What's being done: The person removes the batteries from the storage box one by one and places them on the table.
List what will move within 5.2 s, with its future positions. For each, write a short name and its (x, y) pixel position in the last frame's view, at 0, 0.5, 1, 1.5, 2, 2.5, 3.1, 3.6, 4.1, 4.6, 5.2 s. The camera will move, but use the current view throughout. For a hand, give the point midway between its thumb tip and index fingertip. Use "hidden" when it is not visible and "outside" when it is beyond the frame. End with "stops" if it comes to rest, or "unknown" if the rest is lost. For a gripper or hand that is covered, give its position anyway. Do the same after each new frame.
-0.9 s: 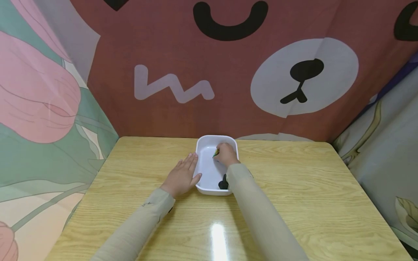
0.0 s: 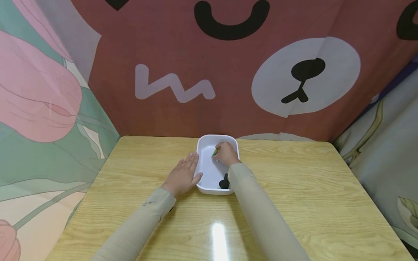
green and gold battery: (216, 153) (214, 152) (213, 151) (212, 152) (213, 150) (213, 147) (217, 148) (220, 150) (226, 152) (233, 157) (241, 159)
right hand: (216, 154) (215, 152) (214, 152) (214, 153) (214, 150) (214, 147) (218, 148) (222, 150) (228, 153) (235, 156) (243, 158)

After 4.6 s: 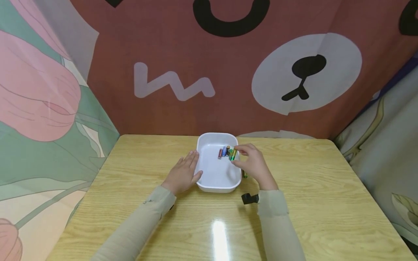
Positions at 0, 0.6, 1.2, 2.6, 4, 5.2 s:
green and gold battery: (233, 155) (241, 157) (247, 161) (251, 170) stops
right hand: (235, 154) (243, 157) (249, 159) (253, 168) stops

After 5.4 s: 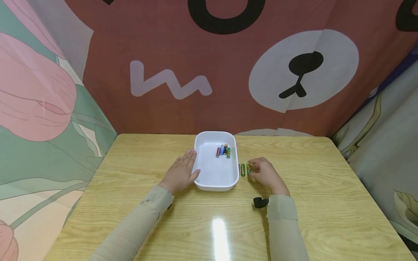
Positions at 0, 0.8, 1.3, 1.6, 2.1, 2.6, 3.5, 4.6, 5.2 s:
right hand: (251, 167) (246, 156) (238, 151) (233, 147) (223, 143) (219, 141) (218, 144) (219, 152) (217, 152)

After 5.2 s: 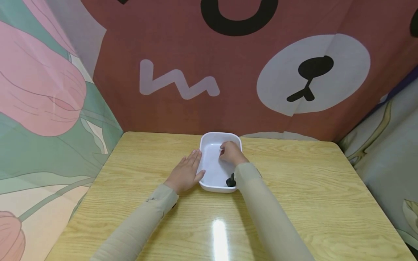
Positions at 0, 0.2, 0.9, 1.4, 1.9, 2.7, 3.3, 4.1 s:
red battery: (222, 152) (221, 152) (218, 151) (217, 148) (220, 148) (232, 149) (250, 154) (260, 162)
right hand: (223, 153) (221, 154) (218, 151) (218, 147) (220, 147) (233, 149) (253, 153) (262, 161)

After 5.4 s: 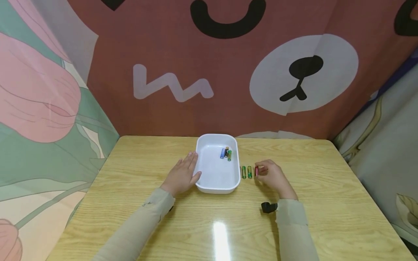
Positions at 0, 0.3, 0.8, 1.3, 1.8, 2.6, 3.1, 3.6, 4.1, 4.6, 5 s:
right hand: (258, 170) (258, 171) (258, 172) (258, 172) (258, 171) (255, 163) (246, 160) (237, 151) (229, 144) (225, 142) (221, 141)

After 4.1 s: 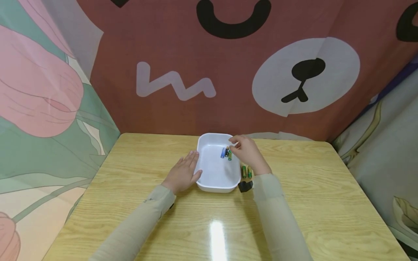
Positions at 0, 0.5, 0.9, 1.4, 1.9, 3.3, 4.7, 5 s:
right hand: (231, 144) (226, 142) (223, 141) (221, 145) (223, 148) (218, 153) (221, 148) (222, 151)

